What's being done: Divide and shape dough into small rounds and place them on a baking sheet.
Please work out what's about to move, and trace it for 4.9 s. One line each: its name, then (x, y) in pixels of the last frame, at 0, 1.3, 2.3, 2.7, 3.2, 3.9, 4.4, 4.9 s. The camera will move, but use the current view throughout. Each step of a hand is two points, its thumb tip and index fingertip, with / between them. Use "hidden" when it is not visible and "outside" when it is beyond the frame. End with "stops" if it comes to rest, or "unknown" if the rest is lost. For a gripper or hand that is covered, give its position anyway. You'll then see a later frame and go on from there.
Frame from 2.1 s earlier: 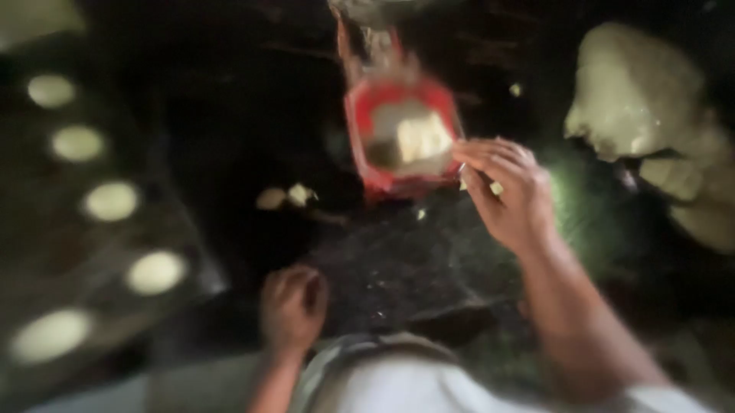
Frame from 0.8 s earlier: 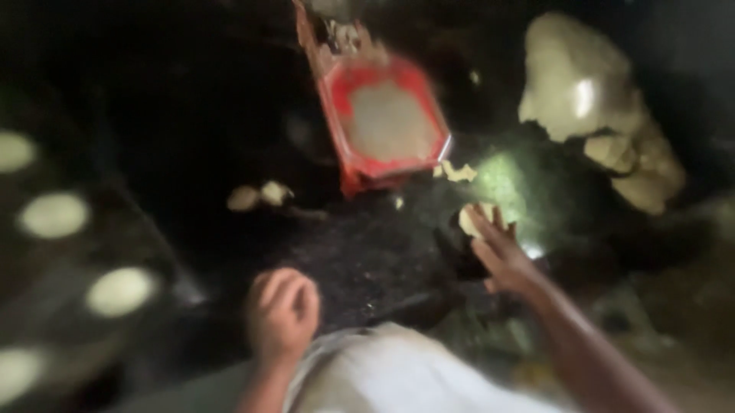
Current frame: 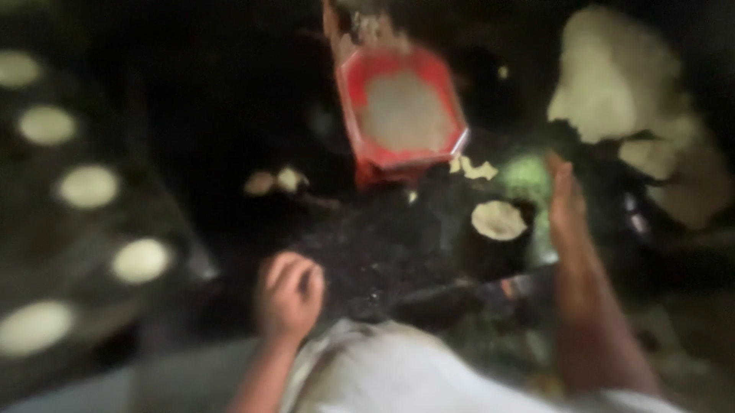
small pale dough ball: (498, 219) (303, 126) (211, 158) (155, 210) (111, 237) outside outside (62, 216)
left hand: (317, 268)/(311, 266) (59, 160)/outside (3, 225)/(42, 50) outside outside outside outside (71, 228)/(17, 196)
right hand: (569, 163)/(551, 153) (299, 122)/(270, 71) (191, 181)/(201, 119) (97, 285)/(82, 215) (10, 328)/outside outside (36, 232)/outside (309, 206)/(290, 188)

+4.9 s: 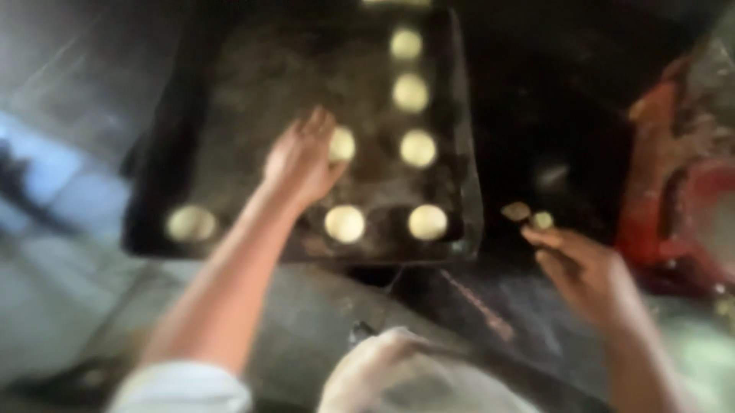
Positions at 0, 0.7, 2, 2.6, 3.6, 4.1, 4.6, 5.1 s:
small pale dough ball: hidden hidden hidden hidden outside (505, 260) (602, 391) outside
ragged lump of dough: hidden hidden hidden hidden hidden (497, 249) (476, 246) (476, 246)
left hand: (344, 157)/(330, 117) (329, 145)/(325, 125) (346, 130)/(331, 89) (493, 296)/(499, 281) (532, 310)/(534, 295) (530, 288)/(529, 236) (532, 288)/(537, 256) (548, 308)/(546, 272)
right hand: (539, 255)/(531, 231) (579, 319)/(579, 307) (582, 329)/(581, 318) outside outside (496, 287)/(502, 271) (608, 390)/(588, 378) outside

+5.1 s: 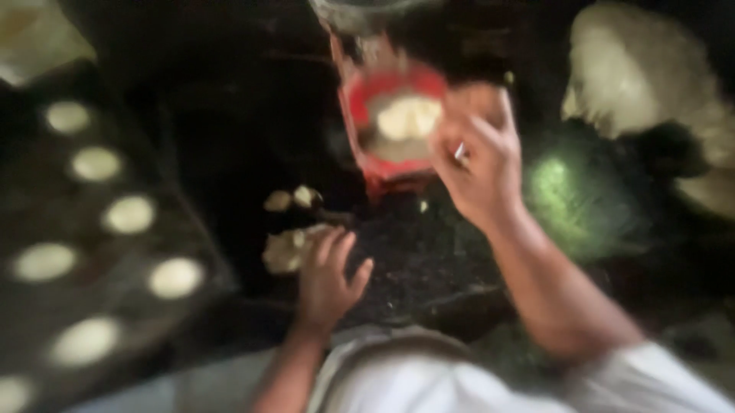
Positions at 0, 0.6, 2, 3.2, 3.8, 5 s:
small pale dough ball: (409, 118) (409, 118) (412, 139) (334, 167) (309, 164) (205, 166)
left hand: (368, 260)/(349, 232) (364, 253)/(352, 235) (441, 131)/(437, 100) (270, 187)/(312, 102) (138, 176)/(181, 61) (80, 226)/(127, 85)
right hand: (435, 134)/(440, 132) (462, 183)/(459, 174) (654, 215)/(592, 192) (323, 123)/(292, 104) (307, 136)/(248, 101) (292, 105)/(215, 98)

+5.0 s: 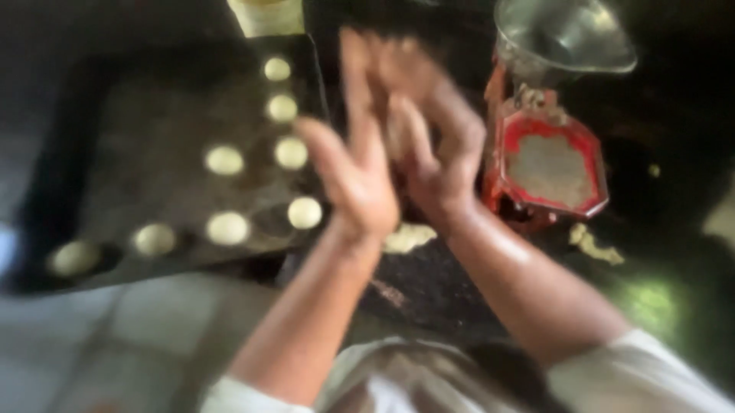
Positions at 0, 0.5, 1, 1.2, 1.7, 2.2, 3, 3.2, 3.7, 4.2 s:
small pale dough ball: (396, 138) (352, 163) (305, 169) (325, 123) (232, 162) (100, 128) (161, 167) (176, 169) (156, 169) (131, 167)
left hand: (319, 143)/(371, 63) (219, 131)/(283, 42) (191, 149)/(260, 59) (169, 150)/(238, 55) (85, 157)/(151, 53) outside (171, 182)/(146, 154) (191, 182)/(171, 153) (178, 170)/(128, 127) (199, 146)/(188, 115)
right hand: (468, 119)/(425, 93) (344, 170)/(348, 138) (312, 124)/(325, 96) (287, 146)/(305, 104) (216, 191)/(220, 123) (132, 160)/(118, 94) (366, 197)/(357, 185) (428, 233)/(424, 223) (446, 264)/(442, 253) (428, 255)/(431, 231)

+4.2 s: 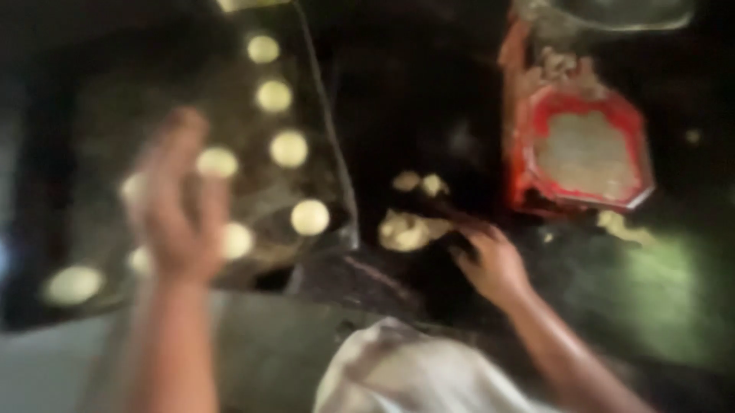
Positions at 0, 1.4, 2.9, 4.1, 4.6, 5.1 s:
small pale dough ball: hidden (698, 157) (603, 136) (672, 277) (587, 285) (592, 296)
left hand: (209, 158)/(194, 121) (454, 282)/(451, 231) (449, 272)/(445, 238) (455, 268)/(445, 241) (448, 263)/(443, 238) (453, 258)/(447, 238)
right hand: (456, 253)/(460, 227) (722, 169)/outside (672, 178)/(663, 178) (669, 304)/(678, 294) (575, 233)/(606, 208) (619, 299)/(644, 281)

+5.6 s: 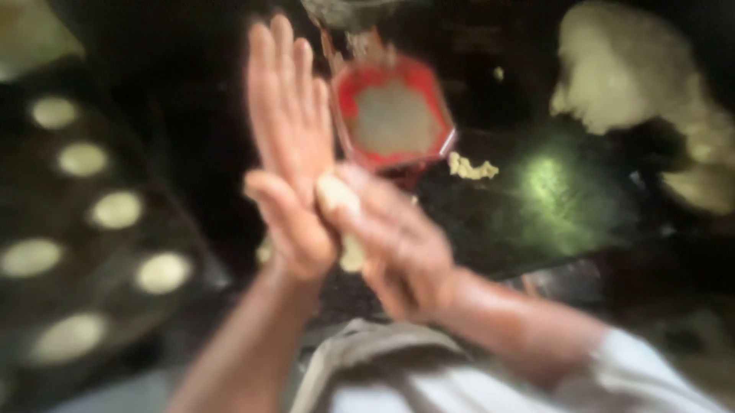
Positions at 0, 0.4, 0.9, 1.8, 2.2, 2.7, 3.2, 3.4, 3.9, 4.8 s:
small pale dough ball: (341, 212) (351, 158) (309, 177) (225, 213) (244, 218) (160, 248) (63, 204) outside outside outside
left hand: (275, 201)/(281, 72) (250, 155)/(291, 30) (124, 154)/(181, 23) (85, 157)/(141, 26) (76, 178)/(144, 51) (22, 206)/(98, 66) outside outside outside outside
right hand: (368, 272)/(343, 206) (386, 156)/(344, 98) (284, 225)/(250, 176) (249, 239)/(238, 187) (242, 221)/(248, 172) (173, 279)/(161, 194) (108, 228)/(127, 167) (41, 382)/outside unknown

